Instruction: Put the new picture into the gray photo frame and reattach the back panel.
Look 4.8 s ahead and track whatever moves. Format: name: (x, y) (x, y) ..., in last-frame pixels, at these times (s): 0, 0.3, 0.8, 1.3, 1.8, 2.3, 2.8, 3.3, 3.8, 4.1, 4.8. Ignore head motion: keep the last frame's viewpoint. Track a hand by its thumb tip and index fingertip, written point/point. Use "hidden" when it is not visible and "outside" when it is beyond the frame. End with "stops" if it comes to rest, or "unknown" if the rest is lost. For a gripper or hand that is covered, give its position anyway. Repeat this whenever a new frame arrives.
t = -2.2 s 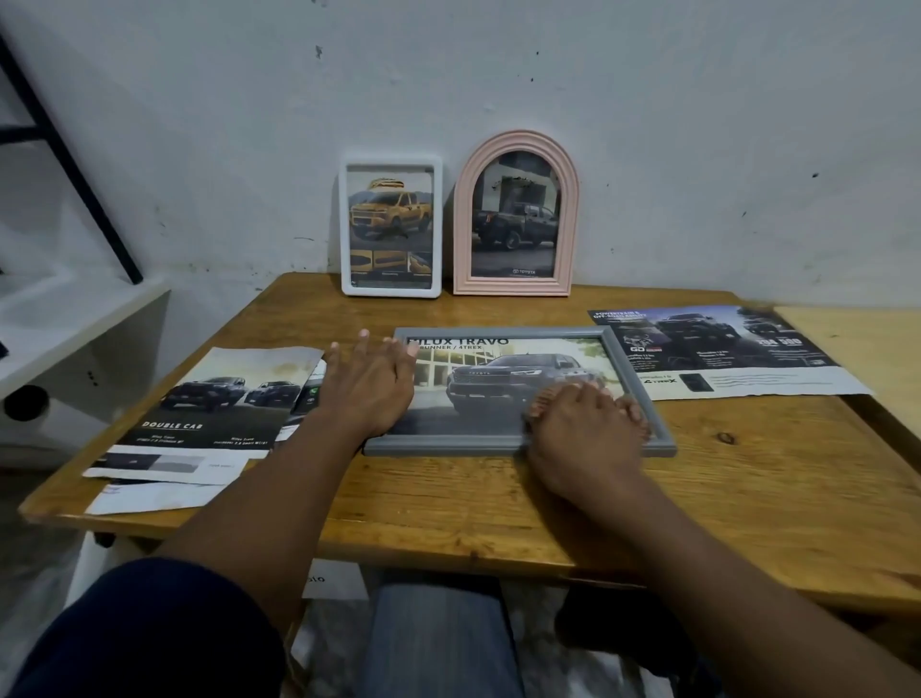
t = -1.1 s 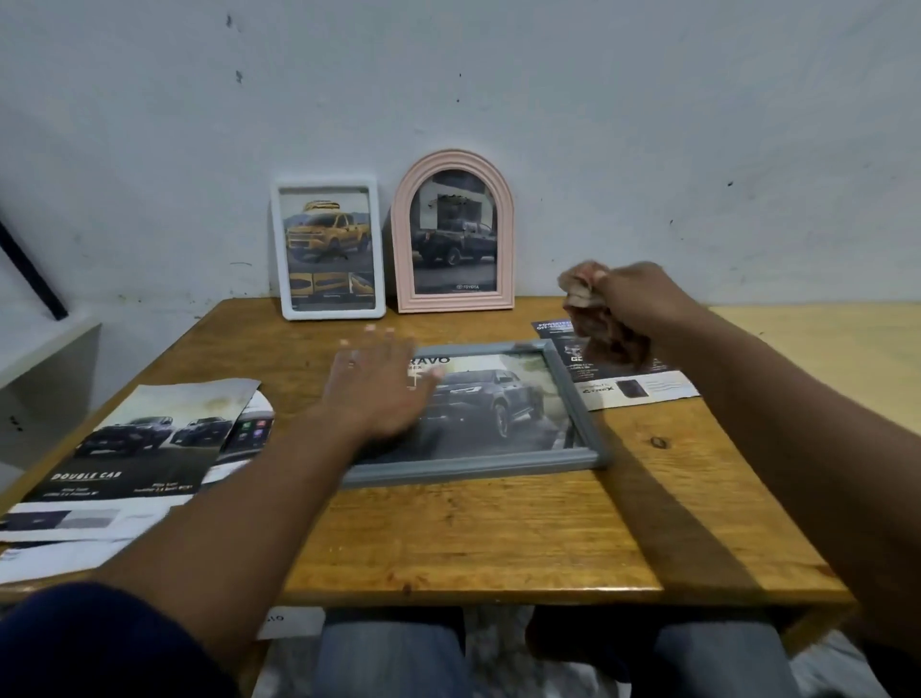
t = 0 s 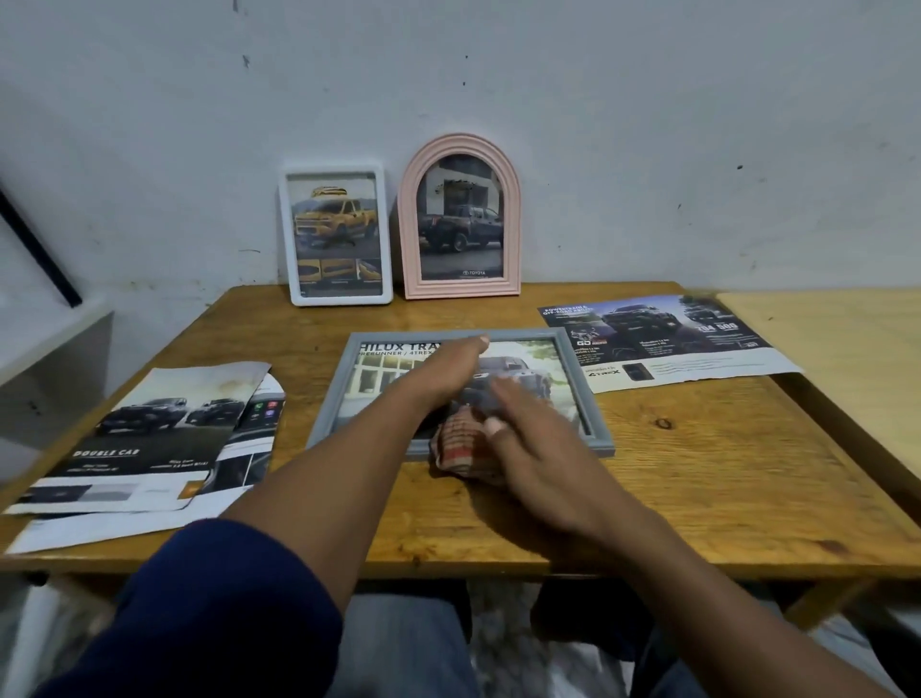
gray rectangular photo frame: (460, 391) (460, 391) (460, 391) (460, 391) (460, 391) (460, 391) (460, 391) (460, 391) (467, 395) (464, 392) (531, 239)
red checkered cloth: (466, 443) (537, 459) (389, 428) (394, 355) (389, 355) (456, 349) (538, 378) (592, 360) (651, 440) stops
left hand: (494, 338)/(490, 354) (540, 429)/(528, 371) (365, 423)/(370, 389) (380, 345)/(361, 322) (355, 327)/(337, 303) (387, 363)/(387, 337) (384, 365)/(380, 343) (380, 359)/(370, 335) (367, 370)/(350, 371) (368, 358)/(353, 364) (417, 219)/(409, 197)
right hand: (490, 413)/(484, 375) (554, 349)/(547, 345) (519, 382)/(533, 348) (521, 391)/(525, 348) (413, 341)/(403, 312) (462, 343)/(461, 318) (548, 385)/(545, 366) (599, 321)/(579, 333) (605, 362)/(625, 375) (567, 363)/(586, 348) (651, 210)/(653, 213)

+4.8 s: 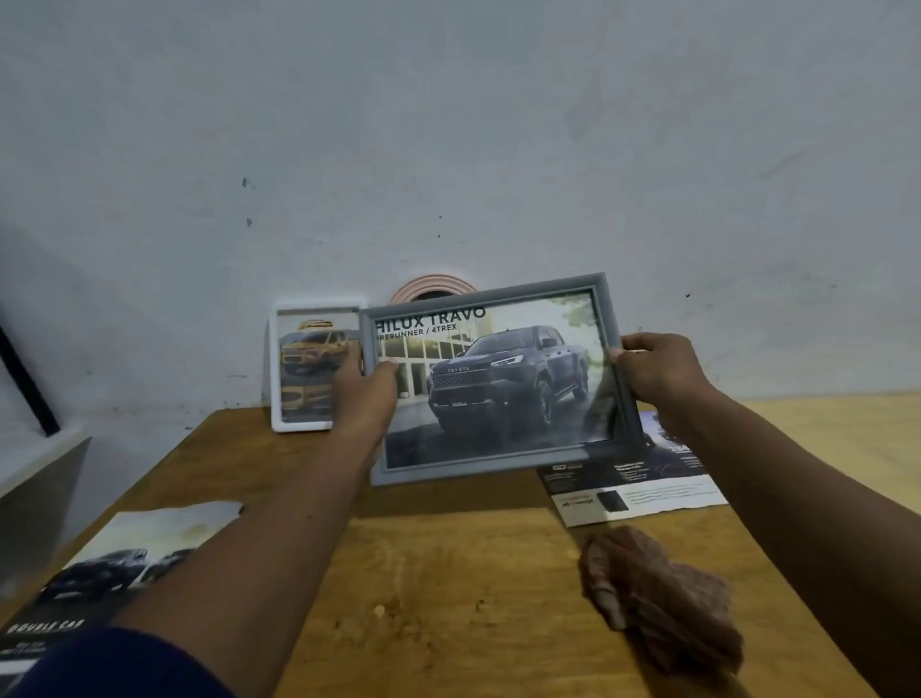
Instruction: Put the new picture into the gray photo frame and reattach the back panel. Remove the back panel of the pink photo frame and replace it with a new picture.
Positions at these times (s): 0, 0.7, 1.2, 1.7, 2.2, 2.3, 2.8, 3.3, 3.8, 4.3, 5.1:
gray rectangular photo frame: (497, 379) (606, 337) (591, 346) stops
pink arched photo frame: (435, 288) (435, 288) (435, 288) (435, 288) (435, 288) (435, 288) (433, 336) (429, 341) (429, 361) (450, 464) (492, 553)
arched black truck picture with white back: (437, 346) (437, 346) (437, 346) (437, 346) (437, 346) (437, 346) (436, 347) (433, 350) (434, 368) (454, 461) hidden
left hand: (389, 362)/(383, 340) (547, 333)/(502, 298) (558, 360)/(518, 313) (557, 353)/(518, 308) (487, 365)/(455, 311) (458, 364)/(423, 312) (409, 336)/(379, 286) (393, 318)/(382, 293) (369, 320)/(370, 308) (371, 407)/(381, 405) (423, 452)/(422, 463)
right hand: (605, 348)/(609, 348) (678, 341)/(685, 337) (655, 351)/(667, 348) (649, 352)/(661, 338) (584, 333)/(573, 329) (548, 333)/(547, 323) (463, 318)/(469, 283) (460, 316)/(469, 282) (464, 319)/(480, 287) (494, 372)/(491, 387) (511, 459)/(514, 467)

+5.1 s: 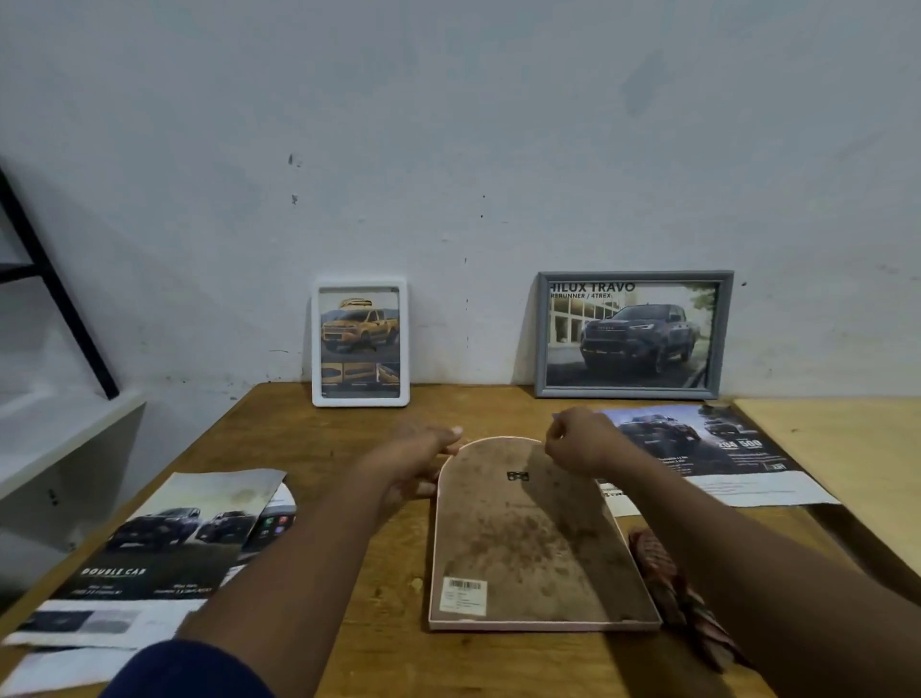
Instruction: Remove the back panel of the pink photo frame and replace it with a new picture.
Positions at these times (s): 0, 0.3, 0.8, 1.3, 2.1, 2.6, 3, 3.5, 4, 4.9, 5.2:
pink arched photo frame: (532, 535) (506, 530) (500, 526) (498, 526) (495, 525) (482, 515) (450, 511) stops
brown arched back panel: (532, 535) (506, 530) (499, 526) (498, 526) (497, 525) (484, 510) (470, 495) (561, 413) (610, 461) (599, 462) (599, 462)
left hand: (463, 431)/(460, 442) (466, 450)/(459, 428) (466, 455)/(450, 428) (458, 447)/(431, 429) (456, 440)/(431, 420) (440, 449)/(426, 419) (429, 432)/(417, 407) (486, 399)/(475, 379) (574, 468)/(555, 462) (445, 459)/(427, 428) (418, 468)/(400, 436)
right hand: (550, 444)/(552, 452) (535, 461)/(540, 459) (488, 453)/(487, 422) (464, 441)/(464, 419) (456, 419)/(471, 425) (469, 403)/(482, 411) (510, 442)/(524, 422) (617, 361)/(617, 353) (645, 430)/(650, 421) (493, 457)/(503, 438) (479, 469)/(500, 449)

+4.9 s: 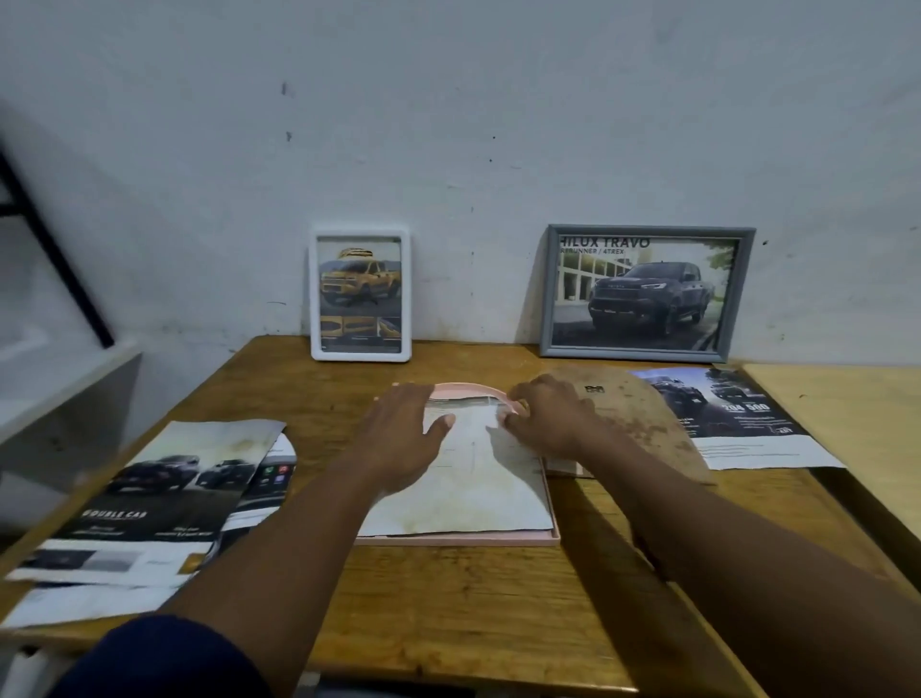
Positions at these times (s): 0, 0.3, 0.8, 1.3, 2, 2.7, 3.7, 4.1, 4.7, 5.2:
arched black truck picture with white back: (460, 466) (451, 463) (473, 438) (759, 411) (747, 436) stops
arched car brochure cutout with dashboard photos: (262, 496) (262, 496) (262, 496) (262, 496) (262, 496) (262, 496) (262, 496) (227, 540) (406, 444) (427, 465)
left hand: (450, 414)/(431, 383) (422, 422)/(403, 391) (443, 408)/(423, 373) (692, 392)/(657, 360) (691, 415)/(670, 389) (680, 415)/(663, 384) (222, 480)/(210, 458) (220, 475)/(206, 450) (320, 431)/(307, 405) (408, 448)/(395, 433)
right hand: (498, 414)/(508, 395) (483, 425)/(505, 407) (499, 377)/(500, 340) (761, 355)/(771, 346) (721, 412)/(701, 399) (696, 404)/(692, 383) (247, 490)/(261, 434) (246, 490)/(244, 431) (458, 396)/(445, 377) (489, 437)/(478, 410)

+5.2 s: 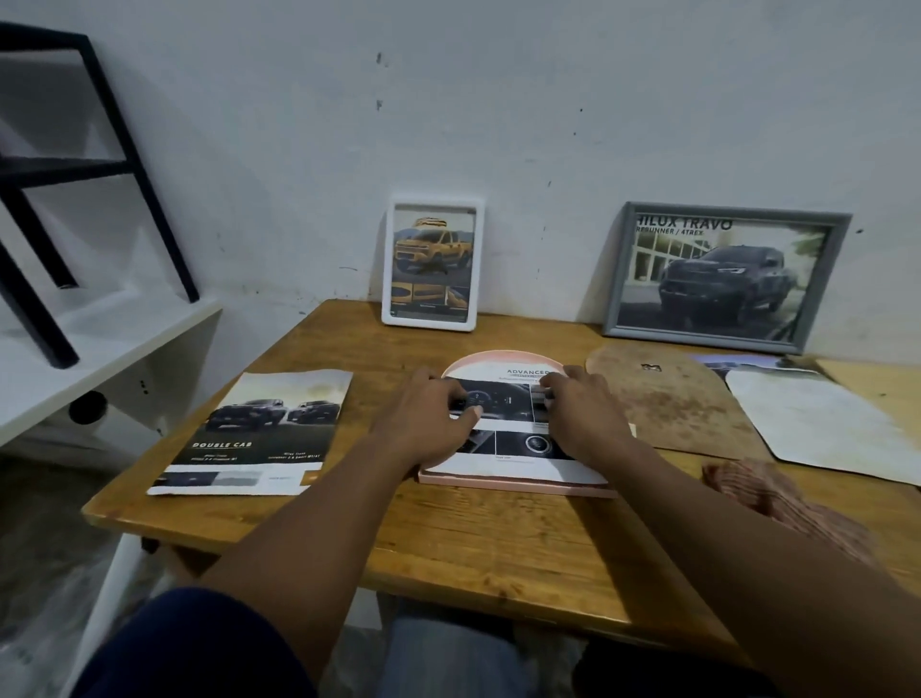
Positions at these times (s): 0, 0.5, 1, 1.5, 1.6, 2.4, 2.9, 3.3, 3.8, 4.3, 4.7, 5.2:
brown arched back panel: (673, 400) (673, 400) (673, 400) (662, 398) (661, 399) (662, 385) (573, 354) (499, 401) (491, 407) (488, 414) stops
arched car brochure cutout with dashboard photos: (507, 420) (512, 411) (530, 405) (530, 405) (530, 405) (530, 405) (530, 405) (530, 405) hidden hidden hidden hidden
left hand: (481, 407)/(466, 394) (483, 411)/(465, 375) (591, 381)/(576, 351) (634, 412)/(606, 376) (637, 414)/(606, 383) (618, 393)/(592, 366) (529, 347)/(504, 329) (440, 396)/(438, 369) (440, 399)/(430, 375) (459, 392)/(443, 365) (470, 395)/(459, 364) (477, 381)/(469, 353)
right hand: (557, 405)/(545, 379) (537, 400)/(540, 388) (698, 398)/(745, 393) (666, 408)/(709, 400) (669, 402)/(713, 387) (707, 360)/(716, 362) (627, 338)/(633, 343) (561, 386)/(567, 384) (534, 394)/(550, 388) (513, 386)/(530, 369) (507, 387)/(513, 373) (506, 377)/(506, 361)

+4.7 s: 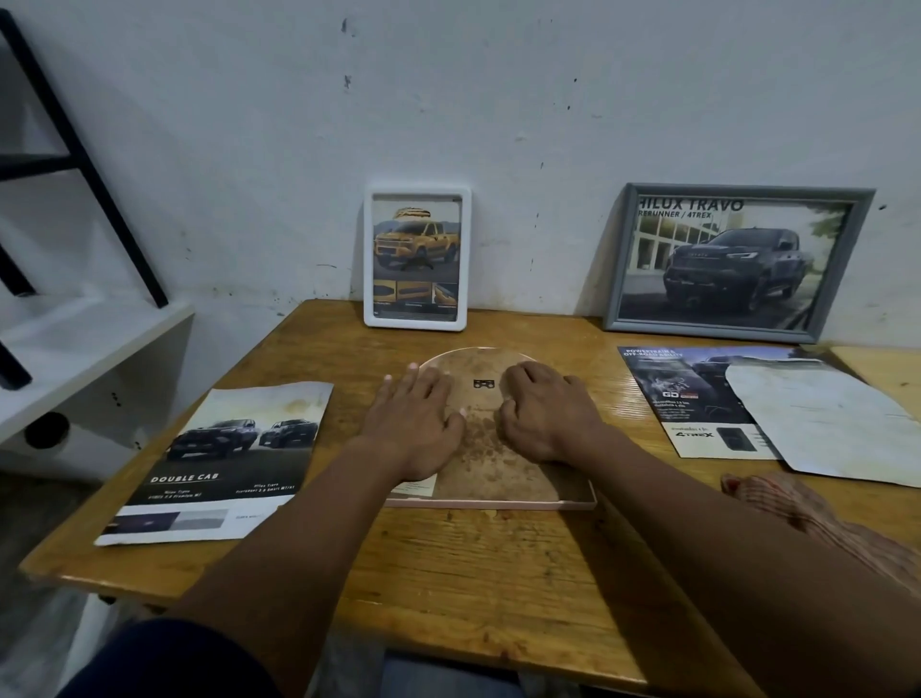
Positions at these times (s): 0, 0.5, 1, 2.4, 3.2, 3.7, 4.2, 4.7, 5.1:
red checkered cloth: (817, 521) (817, 521) (817, 521) (817, 521) (802, 556) (576, 364) (502, 392) (537, 395) (502, 420)
pink arched photo frame: (486, 429) (486, 429) (508, 424) (535, 424) (543, 430) stops
brown arched back panel: (486, 427) (487, 430) (507, 422) hidden hidden hidden hidden hidden hidden
left hand: (462, 406)/(449, 370) (469, 390)/(460, 358) (483, 387)/(468, 362) (479, 401)/(453, 381) (665, 473)/(641, 428) (476, 382)/(470, 349) (477, 393)/(481, 360) stops
right hand: (502, 397)/(508, 378) (501, 384)/(500, 364) (576, 366)/(572, 364) (593, 416)/(602, 404) (755, 517)/(737, 482) (561, 377)/(544, 342) (512, 395)/(497, 373) (526, 411)/(557, 373) (508, 424)/(491, 387)

